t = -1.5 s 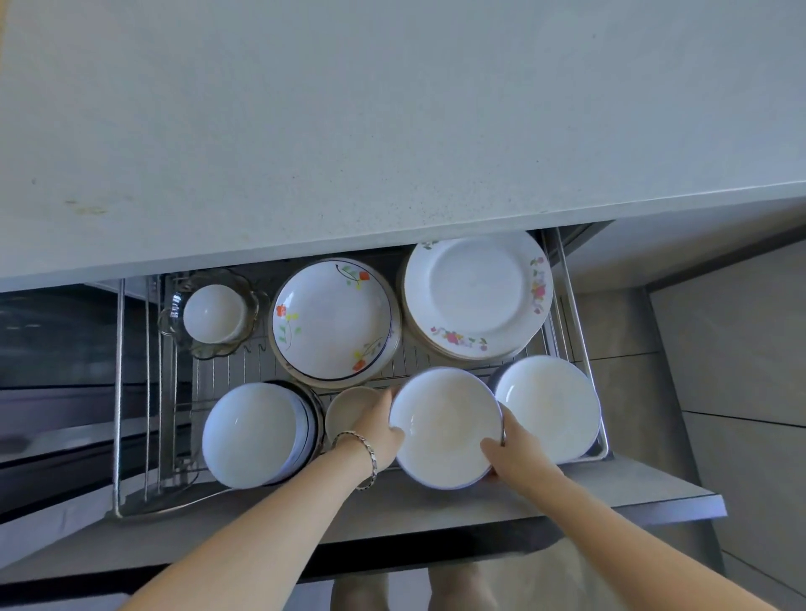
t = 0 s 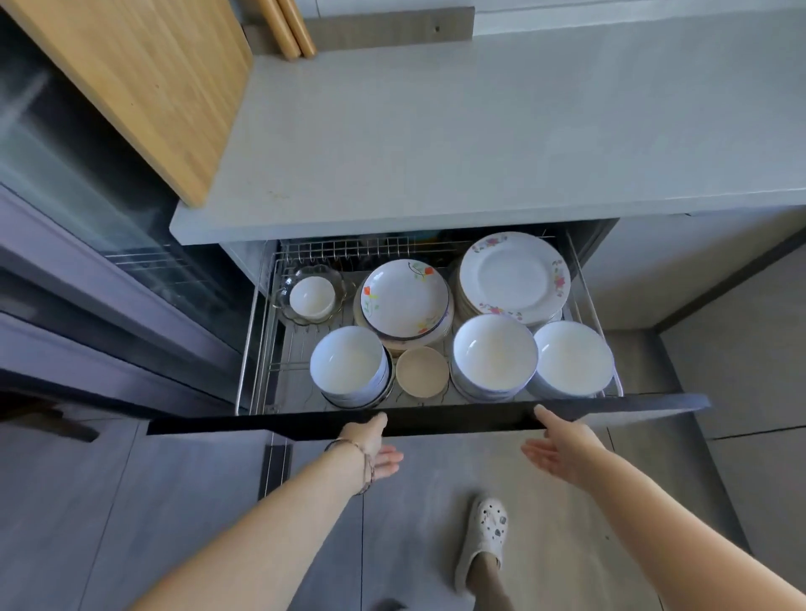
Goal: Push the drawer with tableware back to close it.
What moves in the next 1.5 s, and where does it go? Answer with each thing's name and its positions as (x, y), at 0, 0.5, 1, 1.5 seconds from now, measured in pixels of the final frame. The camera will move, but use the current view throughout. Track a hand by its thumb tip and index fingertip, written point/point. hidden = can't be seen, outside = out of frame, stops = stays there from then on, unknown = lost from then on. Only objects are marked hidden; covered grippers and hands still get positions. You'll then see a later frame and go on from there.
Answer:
drawer with wire dish rack: (426, 416) (429, 415) (426, 354) (419, 282)
left hand: (387, 417)/(383, 434) (379, 405)/(390, 424) (376, 340)/(393, 363) (376, 270)/(390, 289)
right hand: (531, 411)/(537, 432) (522, 392)/(530, 408) (508, 325)/(513, 341) (498, 262)/(501, 264)

